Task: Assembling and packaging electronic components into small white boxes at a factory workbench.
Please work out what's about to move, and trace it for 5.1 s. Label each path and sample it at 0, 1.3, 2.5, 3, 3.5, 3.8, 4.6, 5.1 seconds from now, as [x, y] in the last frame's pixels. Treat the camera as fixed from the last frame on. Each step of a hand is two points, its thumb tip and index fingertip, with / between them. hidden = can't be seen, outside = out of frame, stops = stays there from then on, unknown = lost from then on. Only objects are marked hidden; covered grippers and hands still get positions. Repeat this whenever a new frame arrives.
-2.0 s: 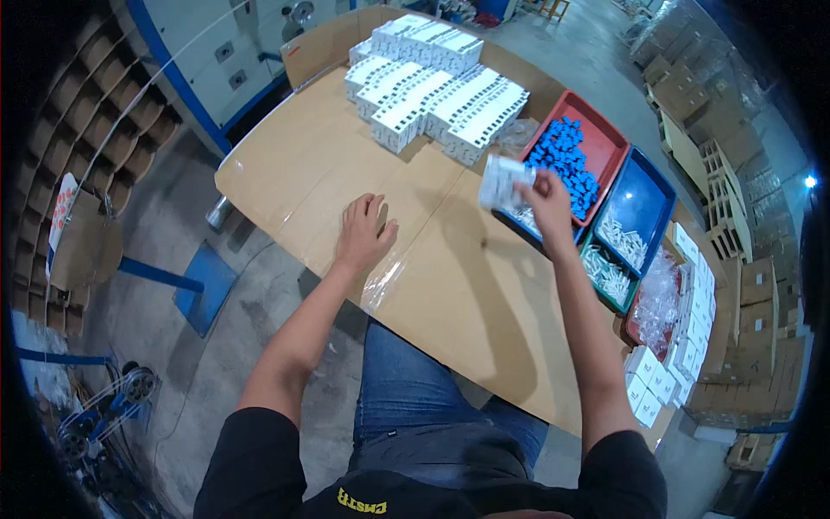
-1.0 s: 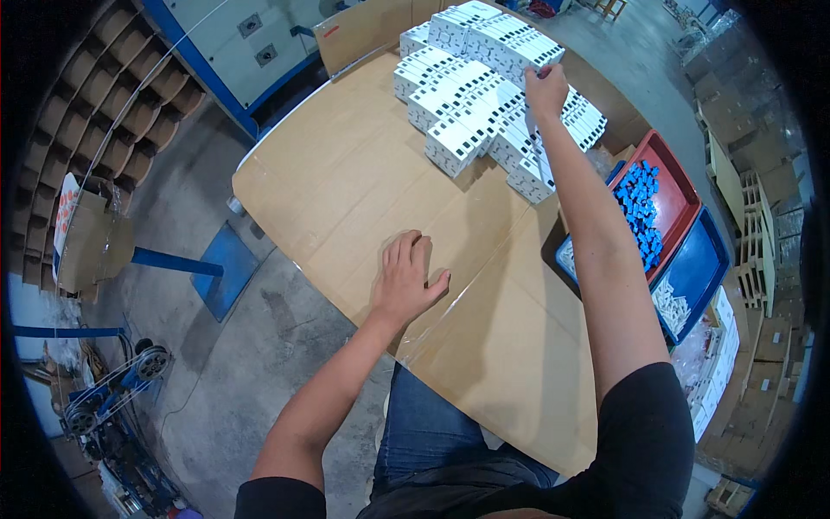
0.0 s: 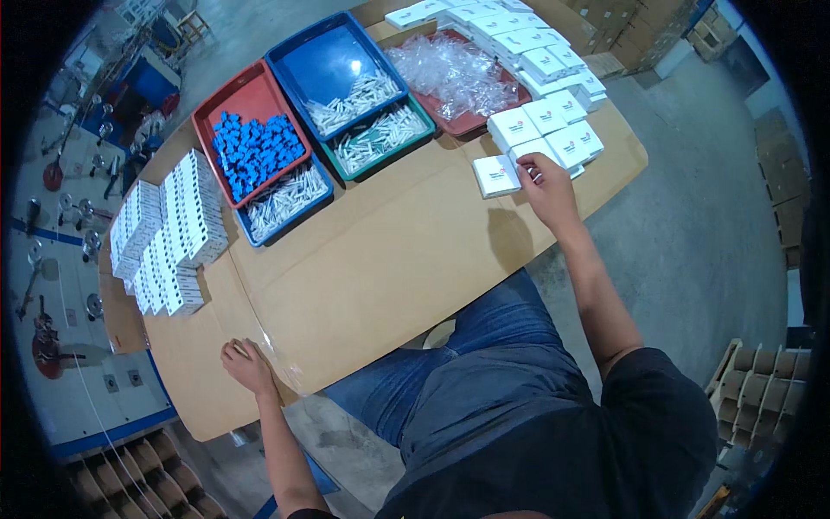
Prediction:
white terminal box base: [497, 179] [421, 280] [373, 298] [375, 282] stops
white square box lid: [495, 174] [422, 276] [444, 263] [441, 240] [442, 233] stops
small clear plastic bag: hidden hidden hidden hidden hidden hidden [439, 161] [421, 252]
left hand: [243, 340]/[233, 342] [395, 258]/[431, 258] [385, 309]/[353, 288] [398, 298]/[353, 277] [399, 293]/[348, 276] [400, 294]/[351, 280] [413, 245]/[403, 231] [408, 259]/[408, 255]
right hand: [517, 171]/[517, 164] [423, 298]/[406, 254] [423, 261]/[418, 249] [458, 257]/[447, 245] [471, 75]/[468, 68] [478, 56]/[477, 54] [458, 170]/[456, 170] [447, 236]/[453, 232]

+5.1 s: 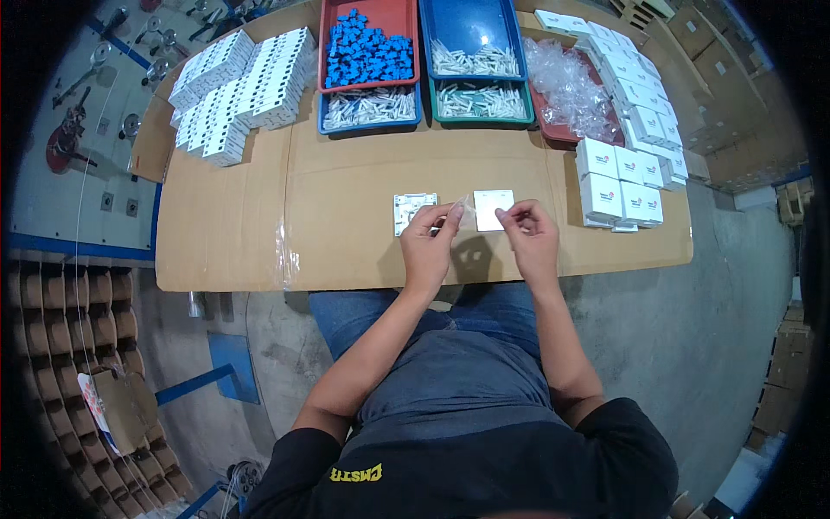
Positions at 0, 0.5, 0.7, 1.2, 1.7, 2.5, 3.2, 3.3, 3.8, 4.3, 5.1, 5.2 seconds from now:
small clear plastic bag: [472, 211] [455, 237] [457, 239] [449, 240] [442, 257] [418, 248] [401, 241] stops
small white plastic piece: hidden hidden hidden hidden hidden hidden hidden hidden [405, 104] [408, 208] hidden hidden
left hand: [458, 210]/[458, 209] [464, 236]/[452, 215] [459, 250]/[454, 225] [460, 250]/[450, 231] [453, 262]/[443, 241] [436, 248]/[421, 227] [421, 238]/[403, 220] [421, 238]/[403, 220] [418, 239]/[401, 221] [415, 233]/[394, 216] [414, 237]/[399, 222] [413, 237]/[398, 223]
right hand: [502, 209]/[509, 210] [468, 231]/[465, 227] [468, 236]/[464, 232] [468, 233]/[464, 233] [492, 105]/[489, 106] [486, 116]/[487, 112] [415, 169]/[415, 165] [412, 139]/[412, 135] [410, 113]/[405, 109] [409, 206]/[410, 197] [490, 59]/[489, 58] [485, 60]/[485, 59]

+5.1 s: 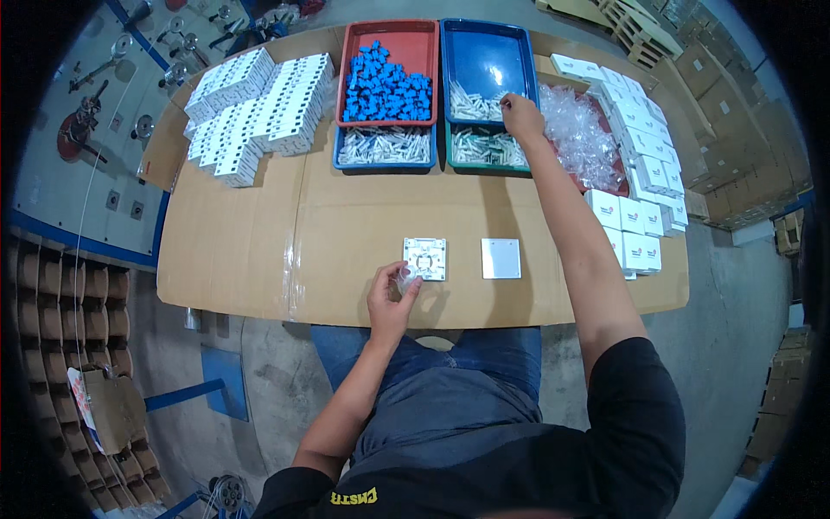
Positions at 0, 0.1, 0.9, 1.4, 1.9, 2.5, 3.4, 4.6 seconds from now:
small white plastic piece: hidden hidden hidden [493, 101] [494, 106] [425, 253] hidden hidden
right hand: [506, 105]/[505, 103] [501, 105]/[501, 103] [494, 109]/[494, 107] [493, 104]/[499, 103] [480, 113]/[487, 107] [429, 248]/[430, 242] [494, 149]/[497, 148] [426, 143]/[431, 140]

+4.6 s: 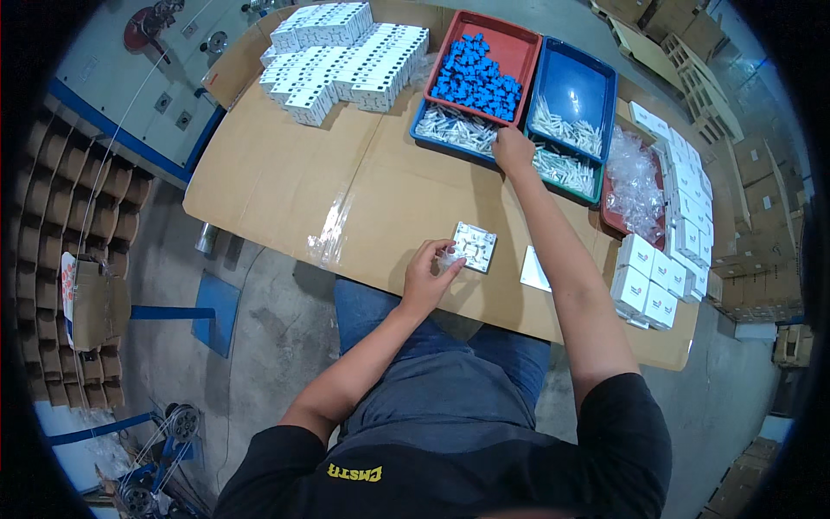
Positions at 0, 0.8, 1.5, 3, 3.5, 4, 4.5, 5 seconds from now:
small clear plastic bag: [449, 259] [458, 255] [454, 259] [462, 257] [459, 265] [458, 266] [458, 280] [472, 253]
left hand: [462, 262]/[452, 244] [468, 263]/[456, 242] [459, 263]/[459, 237] [451, 256]/[452, 248] [452, 257]/[451, 253] [451, 257]/[451, 252] [454, 278]/[455, 269] [462, 257]/[463, 248]
right hand: [495, 142]/[500, 141] [470, 237]/[475, 228] [462, 254]/[461, 249] [471, 254]/[471, 250] [464, 257]/[464, 256] [463, 257]/[462, 255] [464, 271]/[463, 265] [481, 260]/[478, 254]

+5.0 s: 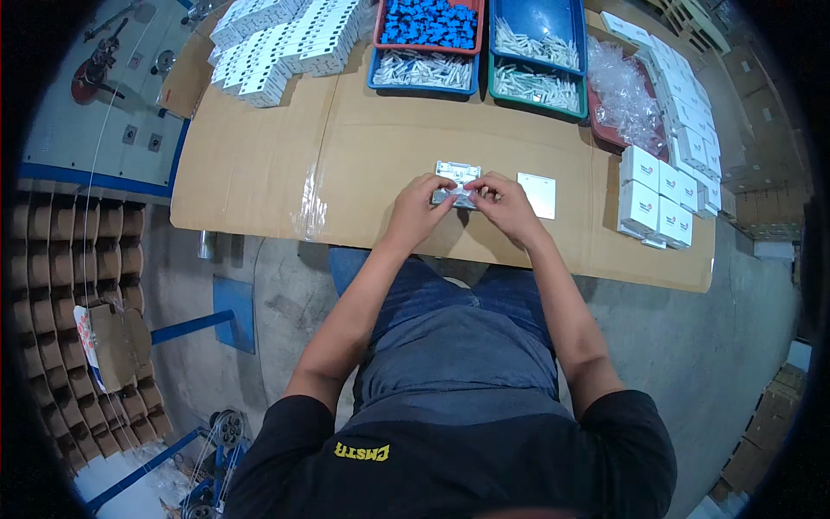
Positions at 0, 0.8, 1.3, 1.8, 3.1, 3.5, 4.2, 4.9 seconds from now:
small clear plastic bag: [459, 192] [456, 181] [456, 179] [448, 174] [456, 178] stops
small blue connector: hidden hidden hidden hidden hidden hidden [461, 144] [441, 163]
left hand: [450, 198]/[450, 189] [449, 184]/[449, 177] [446, 181]/[445, 173] [436, 181]/[440, 153] [457, 202]/[433, 158] stops
right hand: [471, 198]/[466, 192] [468, 177]/[467, 174] [464, 188]/[464, 184] [461, 188]/[460, 188] outside outside [460, 152]/[460, 134] [451, 173]/[442, 156]

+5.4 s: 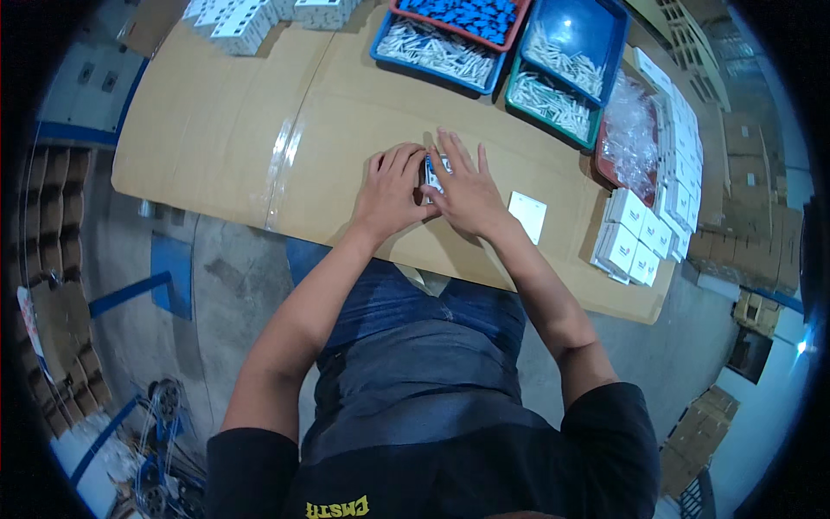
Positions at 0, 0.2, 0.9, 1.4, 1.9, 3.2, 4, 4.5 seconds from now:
white terminal box base: [441, 179] [453, 177] [443, 198] [451, 213] [450, 221] [500, 242] [477, 203] [432, 90]
white square box lid: [527, 217] [524, 216] [527, 216] [542, 223] [474, 233] [509, 255] [486, 204] [429, 83]
small clear plastic bag: [451, 183] [451, 183] [444, 201] [452, 216] hidden hidden hidden hidden
small blue connector: [431, 165] [438, 159] [435, 170] [445, 183] [448, 193] hidden hidden hidden
left hand: [438, 202]/[427, 153] [445, 204]/[428, 152] [432, 205]/[432, 160] [423, 192]/[465, 184] [431, 193]/[465, 191] [487, 259]/[491, 229] [440, 208]/[454, 200] [296, 124]/[278, 104]
right hand: [435, 185]/[439, 149] [512, 201]/[540, 183] [547, 209]/[532, 186] [564, 215]/[533, 181] [453, 254]/[470, 206] [563, 211]/[516, 223] [468, 216]/[473, 195] [442, 88]/[448, 77]

